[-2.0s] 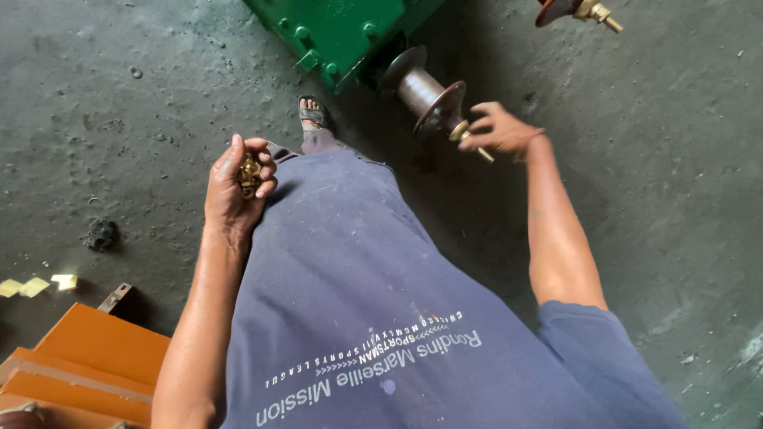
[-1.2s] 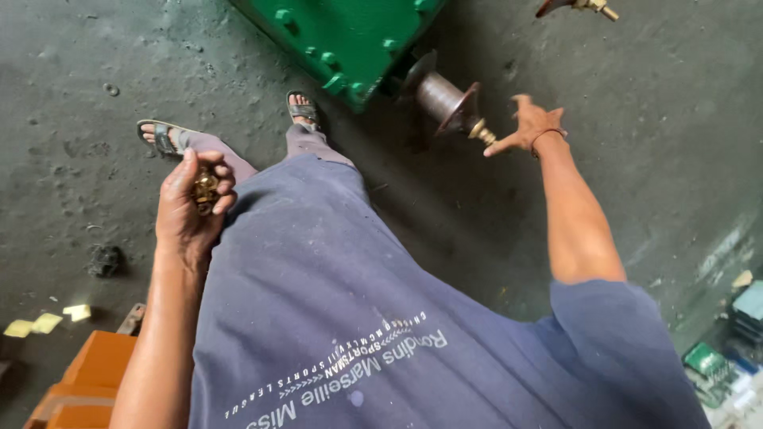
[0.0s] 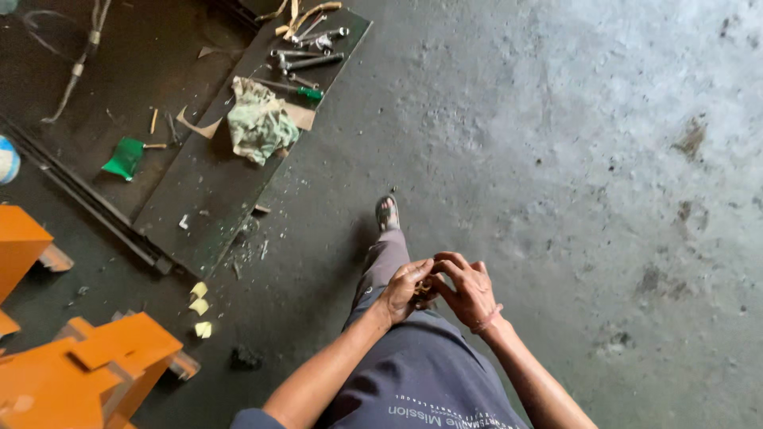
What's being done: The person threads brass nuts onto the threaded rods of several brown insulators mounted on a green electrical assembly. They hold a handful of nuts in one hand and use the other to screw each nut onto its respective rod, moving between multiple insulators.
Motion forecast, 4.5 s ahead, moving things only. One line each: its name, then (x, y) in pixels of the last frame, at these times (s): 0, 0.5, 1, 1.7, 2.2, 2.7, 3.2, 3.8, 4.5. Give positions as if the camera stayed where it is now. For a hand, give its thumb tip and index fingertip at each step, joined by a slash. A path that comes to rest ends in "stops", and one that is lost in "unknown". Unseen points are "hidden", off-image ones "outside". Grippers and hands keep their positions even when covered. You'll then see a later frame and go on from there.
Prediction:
handful of brass nuts: (423, 290) (461, 35) outside outside outside outside outside outside outside
left hand: (429, 258)/(441, 270) (478, 15)/(478, 31) outside outside outside outside outside outside outside
right hand: (433, 278)/(435, 266) (483, 7)/outside outside outside outside outside outside outside outside

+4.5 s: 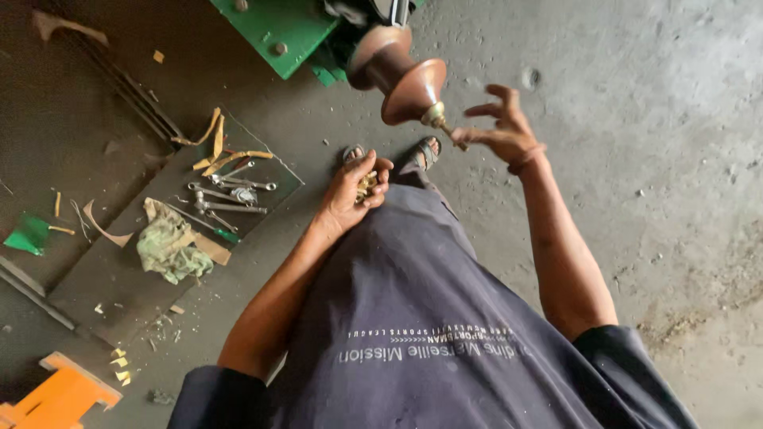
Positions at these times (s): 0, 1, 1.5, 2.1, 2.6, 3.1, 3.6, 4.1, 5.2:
handful of brass nuts: (366, 186) (371, 193) (375, 192) (376, 185) (389, 186) (395, 203) (387, 207) (386, 204) (379, 206)
brass nut: (453, 135) (458, 136) (456, 130) (455, 122) (431, 141) stops
brass nut: hidden hidden hidden hidden hidden (424, 185) (479, 168) (477, 153) (470, 151)
left hand: (371, 154)/(387, 168) (375, 158)/(391, 173) (375, 158)/(394, 175) (370, 150)/(397, 172) (384, 149)/(401, 167) (408, 175)/(418, 192) (403, 180)/(414, 198) (399, 177)/(411, 193) (393, 178)/(403, 193)
right hand: (470, 125)/(511, 88) (462, 132)/(506, 94) (456, 127)/(506, 80) (467, 109)/(503, 78) (398, 185)/(395, 169) (410, 198)/(417, 188) (459, 181)/(474, 173) (460, 163)/(472, 160) (461, 150)/(462, 166)

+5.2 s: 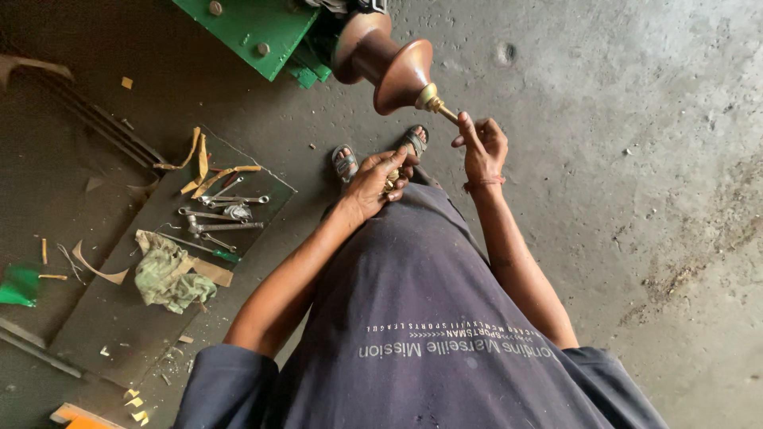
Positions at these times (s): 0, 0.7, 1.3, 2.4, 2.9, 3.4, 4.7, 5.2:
handful of brass nuts: (391, 180) (393, 179) (390, 181) (386, 182) (350, 219) (405, 216) (385, 248) (375, 230)
brass nut: (463, 123) (469, 129) (467, 120) hidden (391, 137) (391, 137) (489, 136) (461, 120)
left hand: (402, 149)/(413, 164) (404, 149)/(414, 164) (400, 150)/(411, 165) (387, 151)/(404, 164) (336, 198)/(353, 197) (395, 208)/(406, 205) (375, 223)/(392, 229) (367, 203)/(380, 208)
right hand: (464, 113)/(466, 129) (460, 131)/(475, 130) (463, 119)/(476, 124) (469, 141)/(474, 129) (423, 178)/(429, 170) (408, 145)/(408, 132) (481, 147)/(493, 133) (462, 133)/(471, 119)

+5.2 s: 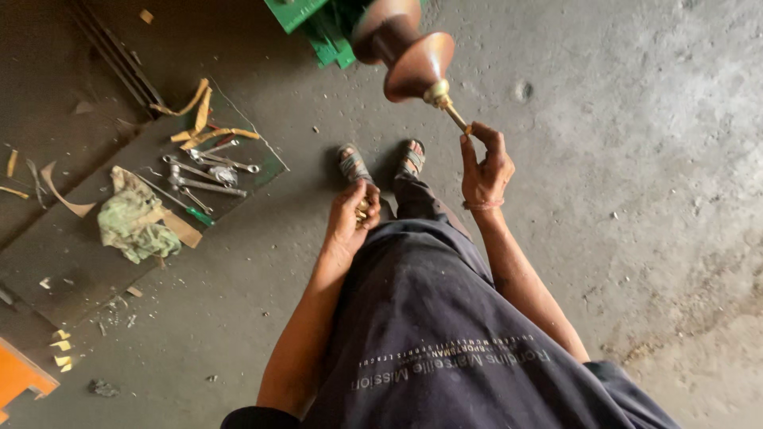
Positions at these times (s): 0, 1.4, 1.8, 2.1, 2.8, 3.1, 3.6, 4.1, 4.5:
handful of brass nuts: (361, 211) (335, 182) (347, 175) (360, 175) (347, 228) (366, 204) (341, 209) (306, 216) (219, 229)
brass nut: (469, 129) (472, 136) (468, 140) (422, 140) (345, 139) (345, 139) (355, 143) (287, 170) (263, 188)
left hand: (360, 183)/(372, 191) (343, 150)/(352, 166) (354, 145)/(362, 161) (362, 143)/(372, 160) (327, 212)/(343, 210) (358, 194)/(370, 193) (361, 185)/(372, 187) (298, 189)/(305, 189) (237, 206)/(243, 195)
right hand: (467, 137)/(478, 126) (464, 133)/(472, 135) (480, 122)/(461, 149) (465, 131)/(447, 138) (375, 157)/(386, 149) (366, 144)/(371, 132) (359, 147)/(362, 138) (305, 173)/(306, 173) (278, 193)/(272, 198)

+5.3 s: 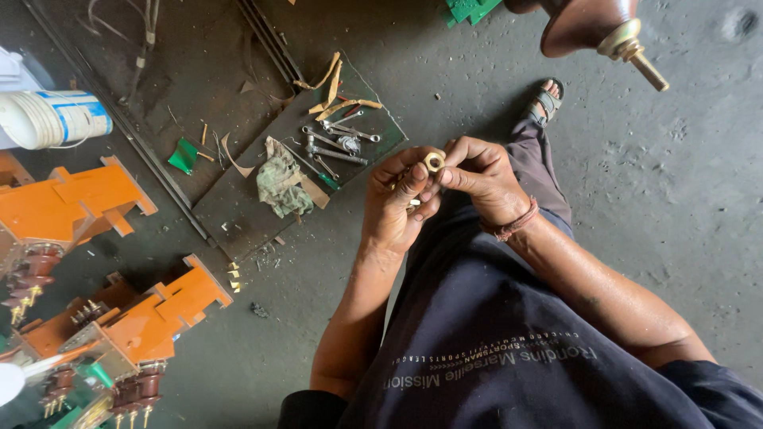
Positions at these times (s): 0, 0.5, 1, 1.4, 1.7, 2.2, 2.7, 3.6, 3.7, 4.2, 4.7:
handful of brass nuts: (410, 200) (413, 186) (385, 163) (395, 198) (372, 221) (375, 252) (404, 232) (499, 165) (501, 169) (477, 159) (473, 149)
brass nut: (434, 162) (434, 154) (406, 126) (414, 123) (403, 132) hidden hidden hidden hidden hidden hidden
brass nut: hidden hidden hidden hidden hidden hidden hidden hidden (542, 150) (649, 106) (645, 102)
left hand: (418, 170)/(433, 156) (419, 153)/(430, 151) (397, 135)/(403, 134) (372, 178)/(390, 173) (357, 201)/(372, 202) (371, 239)/(379, 235) (346, 220)/(359, 204) (496, 133)/(527, 124) (506, 132)/(538, 136) (490, 120)/(514, 137) (485, 108)/(510, 124)
right hand: (443, 173)/(446, 175) (436, 169)/(441, 146) (417, 137)/(409, 123) (421, 121)/(420, 116) (405, 131)/(409, 124) (348, 149)/(352, 142) (355, 189)/(355, 187) (507, 162)/(515, 140) (549, 155)/(563, 137) (638, 114)/(664, 101) (640, 104)/(652, 110)

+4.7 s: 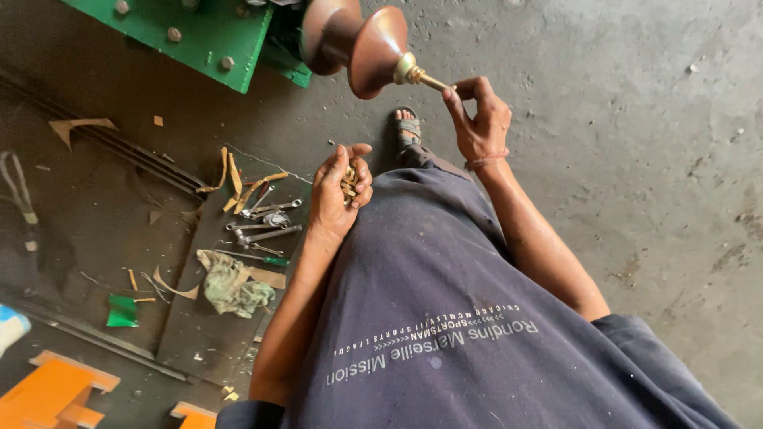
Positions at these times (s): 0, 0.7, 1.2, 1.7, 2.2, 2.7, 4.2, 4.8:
handful of brass nuts: (348, 185) (340, 180) (349, 179) (355, 173) (355, 148) (370, 133) (494, 2) (471, 23)
brass nut: (452, 89) (439, 94) (433, 87) (427, 80) (430, 79) (424, 80) (407, 68) (407, 68)
left hand: (338, 149)/(365, 152) (326, 144)/(354, 147) (330, 145)/(358, 146) (333, 140)/(363, 139) (348, 118)/(371, 111) (345, 92)/(391, 95) outside outside
right hand: (449, 93)/(461, 92) (458, 128)/(453, 91) (434, 73)/(464, 12) (435, 70)/(467, 7) (436, 62)/(477, 3) (431, 73)/(469, 22) outside outside

